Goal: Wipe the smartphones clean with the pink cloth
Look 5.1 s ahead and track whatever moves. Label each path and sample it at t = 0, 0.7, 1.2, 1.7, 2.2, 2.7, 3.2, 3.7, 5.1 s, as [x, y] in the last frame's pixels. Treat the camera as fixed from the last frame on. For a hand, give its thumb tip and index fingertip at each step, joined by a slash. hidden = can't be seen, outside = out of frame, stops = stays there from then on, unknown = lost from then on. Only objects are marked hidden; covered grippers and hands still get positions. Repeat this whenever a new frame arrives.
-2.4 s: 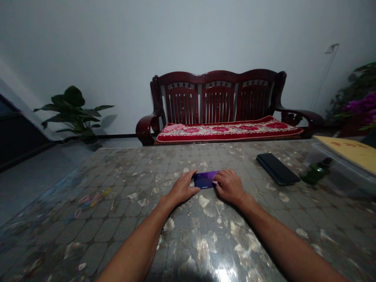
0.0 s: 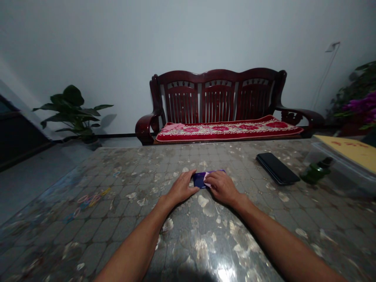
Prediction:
purple smartphone: [209, 179] [209, 179] [208, 179] [209, 179] [210, 179] [209, 179] [209, 176] [207, 176] [217, 179]
small pink cloth: [207, 179] [214, 177] [212, 177] [216, 181] [225, 172] [223, 173] [216, 172] [216, 172] [217, 166]
left hand: [197, 189]/[197, 171] [196, 189]/[197, 171] [196, 189]/[197, 171] [196, 189]/[197, 171] [201, 189]/[200, 170] [200, 187]/[201, 171] [201, 185]/[199, 170] [198, 188]/[198, 169] [212, 195]/[212, 188]
right hand: [210, 184]/[205, 184] [216, 181]/[212, 181] [214, 183]/[210, 182] [219, 184]/[215, 184] [228, 172]/[225, 173] [226, 175]/[224, 176] [218, 176]/[213, 176] [218, 177]/[213, 177] [220, 172]/[211, 170]

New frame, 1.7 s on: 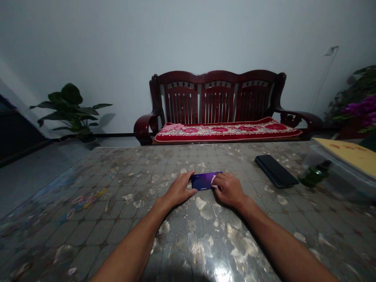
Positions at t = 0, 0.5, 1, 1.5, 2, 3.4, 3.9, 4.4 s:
purple smartphone: [207, 181] [208, 181] [207, 180] [207, 178] [206, 178] [215, 181] stops
small pink cloth: [214, 183] [224, 174] [222, 175] [214, 173] [214, 174] [215, 168] stops
left hand: [194, 191]/[195, 172] [198, 191]/[198, 171] [198, 189]/[199, 172] [199, 187]/[198, 172] [196, 190]/[196, 170] [210, 197]/[210, 190] [210, 197]/[211, 188] [210, 196]/[211, 184]
right hand: [217, 186]/[213, 186] [226, 174]/[223, 175] [224, 177]/[222, 178] [216, 178]/[211, 178] [216, 179]/[211, 178] [219, 174]/[210, 172] [216, 175]/[207, 174] [216, 171]/[208, 170]

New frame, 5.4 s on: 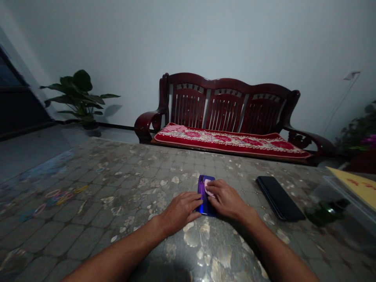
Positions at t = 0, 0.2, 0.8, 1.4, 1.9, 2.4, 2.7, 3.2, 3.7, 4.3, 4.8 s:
small pink cloth: [208, 186] [208, 185] [209, 185] [211, 182] [210, 187] [204, 178] [206, 177] [209, 181] [210, 185] [205, 181] [202, 181]
left hand: [200, 215]/[205, 203] [199, 215]/[205, 204] [199, 214]/[204, 203] [199, 214]/[204, 203] [199, 215]/[205, 204] [199, 215]/[205, 205] [200, 215]/[205, 205] [200, 213]/[205, 207] [201, 213]/[205, 210] stops
right hand: [210, 195]/[204, 192] [209, 192]/[204, 191] [211, 188]/[207, 190] [214, 186]/[209, 188] [214, 190]/[209, 193] [207, 183]/[203, 184] [209, 183]/[204, 184] [214, 186]/[208, 187] [215, 189]/[209, 191] [208, 186]/[203, 188] [203, 185]/[200, 187]

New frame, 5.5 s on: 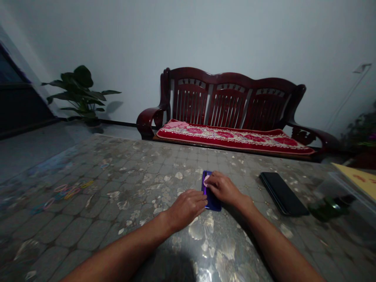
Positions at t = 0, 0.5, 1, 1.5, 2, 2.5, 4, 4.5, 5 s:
purple smartphone: [211, 191] [211, 191] [211, 190] [212, 189] [210, 190] [210, 190] [205, 187] [204, 188] [206, 185]
small pink cloth: [207, 180] [212, 174] [214, 181] [215, 180] [216, 185] [217, 183] [213, 179] stops
left hand: [206, 208]/[207, 206] [205, 208]/[208, 206] [203, 208]/[209, 203] [201, 207]/[210, 204] [199, 181]/[216, 174] [198, 184]/[214, 176] [195, 202]/[200, 188] [192, 198]/[200, 187] [191, 194]/[201, 183]
right hand: [209, 185]/[205, 187] [213, 178]/[209, 179] [217, 186]/[212, 187] [220, 186]/[214, 188] [221, 190]/[215, 192] [222, 189]/[216, 190] [215, 181]/[213, 184] stops

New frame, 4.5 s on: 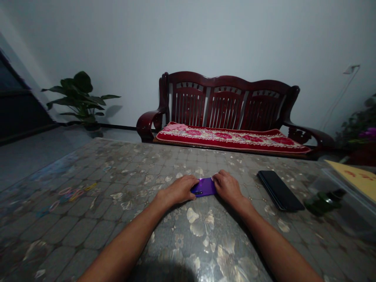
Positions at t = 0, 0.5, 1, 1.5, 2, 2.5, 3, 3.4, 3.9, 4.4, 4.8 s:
small pink cloth: [213, 178] [215, 177] [214, 178] [213, 179] [204, 182] [216, 182] [216, 185] [216, 181] [220, 178] [218, 181] [207, 183]
right hand: [214, 179]/[213, 183] [215, 180]/[214, 182] [215, 182]/[213, 183] [215, 185]/[212, 186] [209, 188]/[203, 189] [221, 186]/[216, 187] [218, 187]/[215, 187] [219, 186]/[214, 187] [224, 181]/[219, 183] [220, 184]/[216, 184] [210, 186]/[207, 188]

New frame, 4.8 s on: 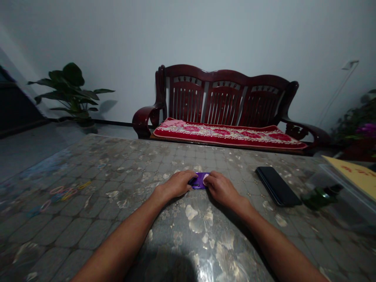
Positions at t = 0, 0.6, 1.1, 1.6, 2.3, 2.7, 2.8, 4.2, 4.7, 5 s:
small pink cloth: [206, 179] [211, 175] [209, 174] [207, 174] [217, 177] [219, 181] [219, 179] [211, 178] [218, 171] [215, 170]
left hand: [190, 189]/[198, 178] [189, 188]/[198, 178] [189, 188]/[198, 178] [189, 189]/[198, 178] [189, 189]/[198, 178] [189, 188]/[197, 180] [190, 188]/[197, 180] [199, 198]/[197, 186] [204, 200]/[198, 191] [202, 200]/[199, 192]
right hand: [209, 183]/[206, 185] [214, 179]/[211, 180] [212, 178]/[208, 179] [210, 179]/[207, 180] [220, 177]/[217, 178] [221, 182]/[220, 183] [221, 180]/[220, 181] [216, 181]/[211, 182] [222, 174]/[217, 175] [219, 175]/[214, 175]

